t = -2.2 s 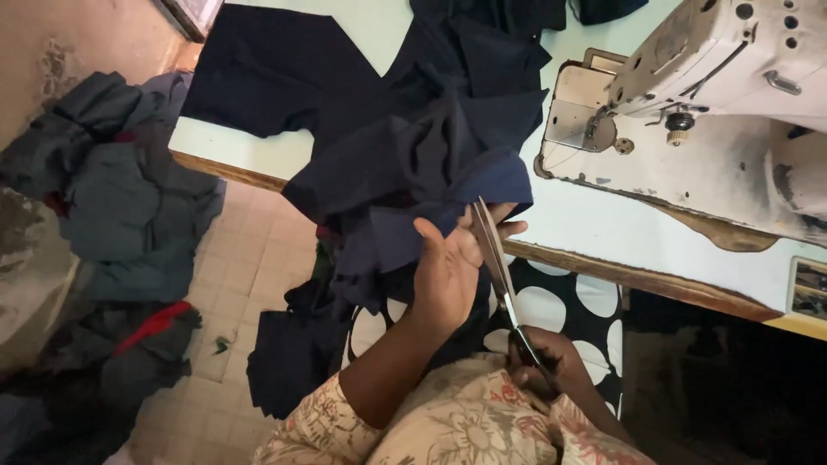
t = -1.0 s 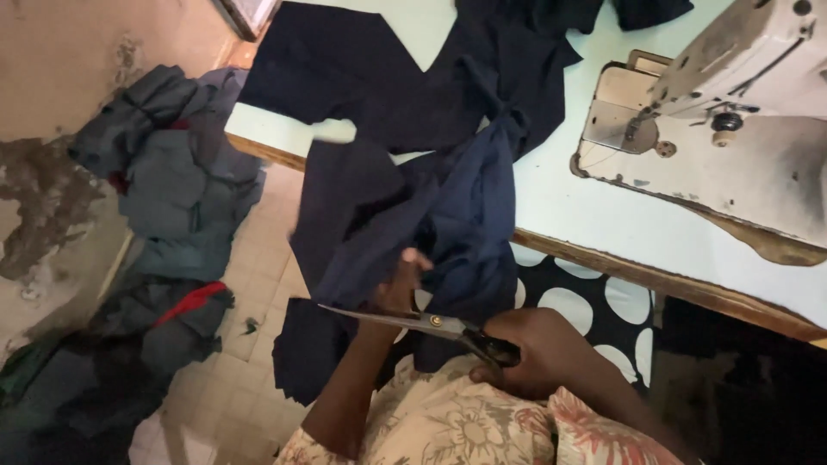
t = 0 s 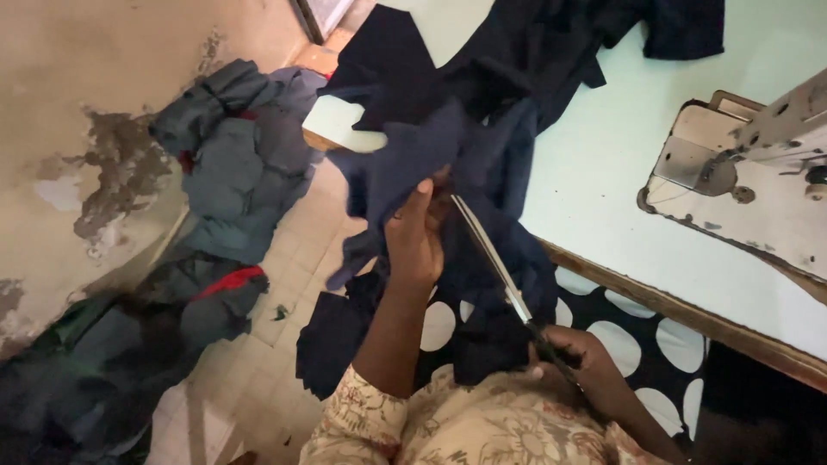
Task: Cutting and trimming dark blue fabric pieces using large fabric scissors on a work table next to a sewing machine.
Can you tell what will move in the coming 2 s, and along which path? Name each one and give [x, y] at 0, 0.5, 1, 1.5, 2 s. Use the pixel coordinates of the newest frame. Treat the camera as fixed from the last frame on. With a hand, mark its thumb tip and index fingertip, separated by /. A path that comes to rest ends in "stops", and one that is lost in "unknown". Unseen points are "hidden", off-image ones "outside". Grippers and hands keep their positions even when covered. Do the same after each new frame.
large fabric scissors: [513, 294] [506, 291] [504, 291] [563, 271] [586, 107]
chain of dark blue fabric pieces: [446, 168] [474, 169] [468, 169] [449, 173] [455, 154]
left hand: [424, 186]/[429, 176] [433, 193]/[480, 209] [422, 197]/[456, 182] [399, 188]/[391, 189] [464, 207]/[457, 204]
right hand: [527, 366]/[541, 370] [514, 361]/[531, 362] [509, 354]/[529, 364] [563, 337]/[569, 354] [542, 213]/[544, 213]

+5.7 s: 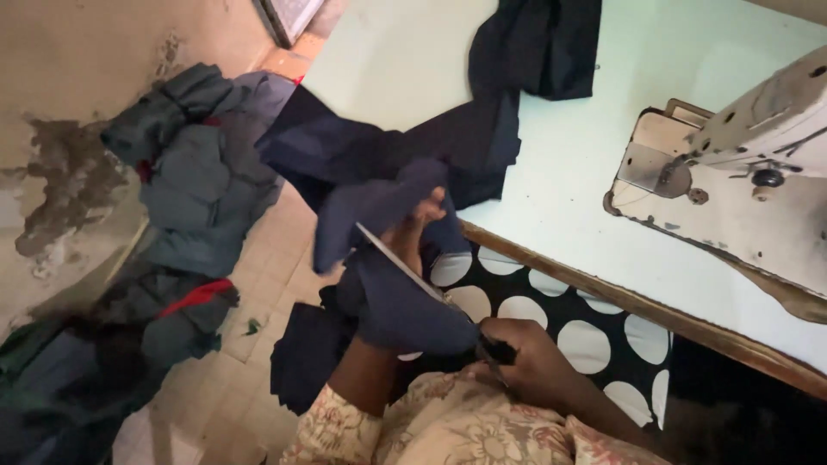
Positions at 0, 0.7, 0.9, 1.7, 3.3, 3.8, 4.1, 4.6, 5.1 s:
large fabric scissors: [433, 292] [457, 351] [462, 317] [509, 292] [529, 298] [479, 296] [483, 294] [482, 293] [461, 294]
chain of dark blue fabric pieces: [407, 174] [450, 217] [385, 184] [404, 177] [435, 170] [449, 148] [447, 152] [442, 149] [478, 128]
left hand: [430, 256]/[441, 196] [328, 231]/[326, 255] [224, 201]/[251, 162] [323, 240]/[361, 238] [441, 217]/[445, 203] [369, 199]/[425, 175] [392, 209]/[449, 183] [385, 221]/[429, 186] [424, 147]/[461, 148]
right hand: [463, 370]/[487, 362] [490, 385]/[506, 355] [496, 373]/[515, 350] [508, 362]/[523, 349] [518, 366]/[529, 364] [492, 360]/[511, 358] [491, 361]/[509, 357] [502, 369]/[498, 361] [474, 351]/[498, 351]

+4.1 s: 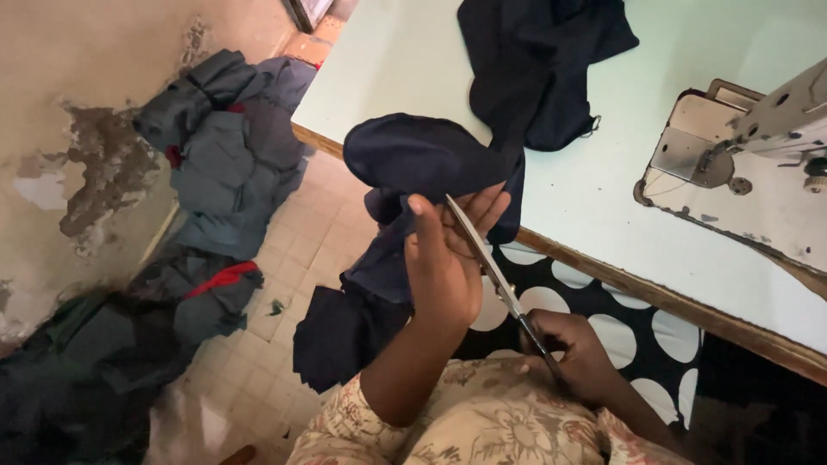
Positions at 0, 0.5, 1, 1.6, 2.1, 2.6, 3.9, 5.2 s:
large fabric scissors: [505, 292] [504, 292] [482, 291] [532, 317] [473, 306] [477, 300] [467, 299] [464, 308]
chain of dark blue fabric pieces: [472, 149] [466, 145] [505, 120] [434, 109] [449, 124] [448, 127] [471, 102] [401, 169]
left hand: [413, 207]/[472, 180] [406, 218]/[452, 183] [448, 140]/[486, 141] [267, 205]/[324, 203] [351, 229]/[431, 225] [357, 237]/[449, 201] [466, 191]/[476, 176] [236, 245]/[290, 214]
right hand: [511, 361]/[530, 357] [523, 371]/[519, 361] [495, 350]/[519, 351] [535, 381]/[546, 370] [493, 377]/[521, 374] [490, 355]/[510, 360] [482, 365]/[509, 361] [483, 382]/[501, 368]

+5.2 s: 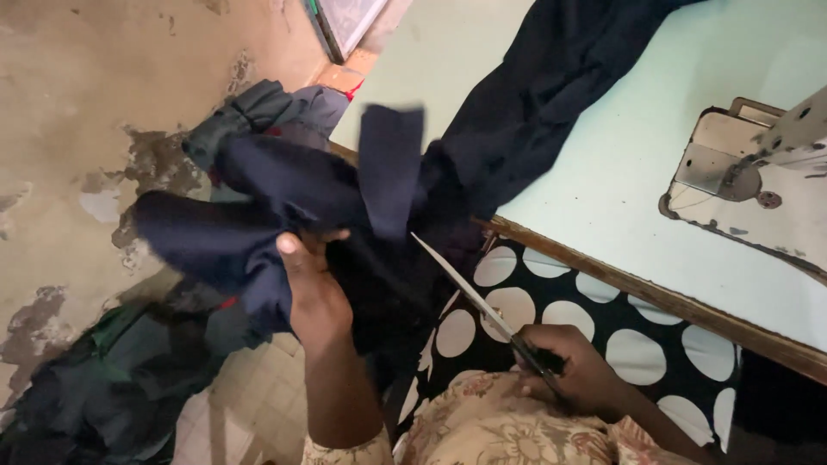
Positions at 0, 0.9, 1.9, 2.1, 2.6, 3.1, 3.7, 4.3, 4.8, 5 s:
large fabric scissors: [491, 314] [463, 316] [464, 291] [447, 314] [455, 310] [455, 312] [460, 312] [459, 320] [457, 328] [461, 317]
chain of dark blue fabric pieces: [433, 181] [449, 178] [443, 182] [434, 178] [439, 180] [434, 180] [493, 148] [446, 237] [466, 184] [466, 171]
left hand: [285, 248]/[332, 222] [330, 260]/[417, 238] [272, 274]/[341, 238] [282, 270]/[345, 199] [308, 275]/[378, 253] [301, 280]/[371, 244] [456, 184]/[453, 175] [251, 262]/[253, 233] [298, 255]/[360, 226] [329, 253]/[414, 233]
right hand: [511, 386]/[529, 374] [486, 376]/[512, 375] [470, 362]/[487, 354] [484, 391]/[497, 378] [480, 378]/[500, 372] [491, 393]/[498, 376] [484, 389]/[514, 366] [493, 411]/[492, 369] [488, 397]/[506, 379] [489, 388]/[511, 380]

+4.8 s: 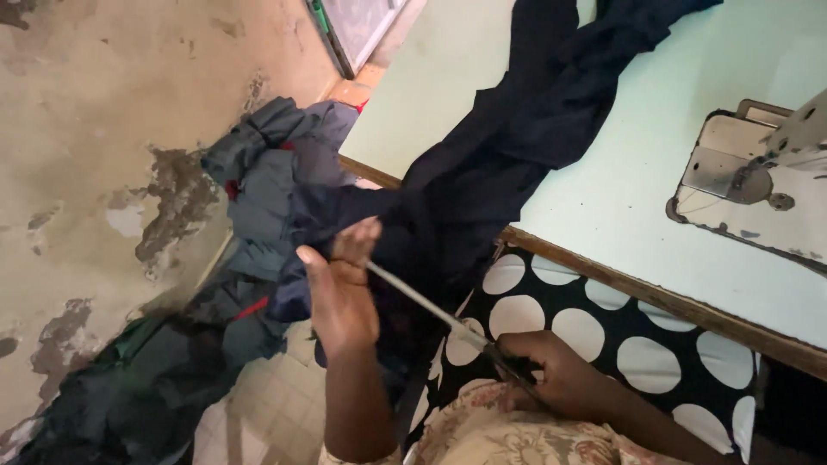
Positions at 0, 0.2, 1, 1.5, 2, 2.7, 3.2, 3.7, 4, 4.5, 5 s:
large fabric scissors: [460, 329] [463, 318] [466, 317] [463, 321] [464, 314] [464, 321] [489, 332] [496, 319] [498, 321] [498, 311] [496, 303]
chain of dark blue fabric pieces: [465, 187] [463, 174] [457, 174] [455, 175] [460, 169] [488, 159] [459, 127] [489, 164] [482, 164] [478, 159] [473, 156]
left hand: [303, 259]/[363, 230] [333, 256]/[414, 235] [333, 266]/[417, 221] [325, 271]/[403, 218] [332, 272]/[389, 205] [436, 203]/[478, 199] [310, 199]/[349, 197] [375, 235]/[456, 236] [371, 234]/[465, 228] [371, 240]/[445, 210] [375, 240]/[433, 183]
right hand: [490, 398]/[510, 381] [492, 389]/[515, 381] [493, 387]/[514, 382] [494, 393]/[514, 386] [483, 379]/[507, 380] [489, 384]/[517, 373] [523, 400]/[540, 370] [524, 401]/[542, 390] [522, 400]/[539, 388] [522, 391]/[536, 383] [514, 375]/[532, 373]

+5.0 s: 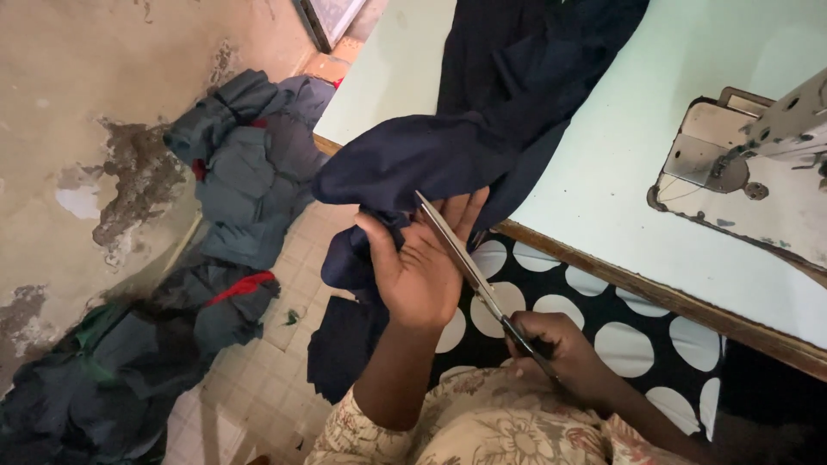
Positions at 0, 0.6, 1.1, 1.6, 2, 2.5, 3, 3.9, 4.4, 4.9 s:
large fabric scissors: [485, 291] [481, 295] [474, 300] [475, 331] [471, 311] [477, 311] [481, 305] [451, 318] [456, 323] [489, 309]
chain of dark blue fabric pieces: [465, 136] [482, 135] [486, 108] [398, 148] [469, 161] [480, 171] [469, 166] [486, 173] [454, 149] [459, 152]
left hand: [359, 226]/[422, 165] [421, 250]/[429, 250] [423, 163]/[446, 149] [192, 288]/[234, 262] [350, 233]/[414, 227] [354, 240]/[442, 216] [353, 242]/[433, 202] [433, 250]/[435, 246] [365, 204]/[393, 180] [378, 235]/[447, 216]
right hand: [502, 364]/[519, 361] [507, 370]/[515, 361] [494, 372]/[531, 360] [502, 406]/[528, 372] [500, 388]/[514, 377] [496, 382]/[519, 363] [505, 379]/[520, 372] [482, 380]/[511, 372] [492, 386]/[517, 360] [507, 379]/[525, 372]

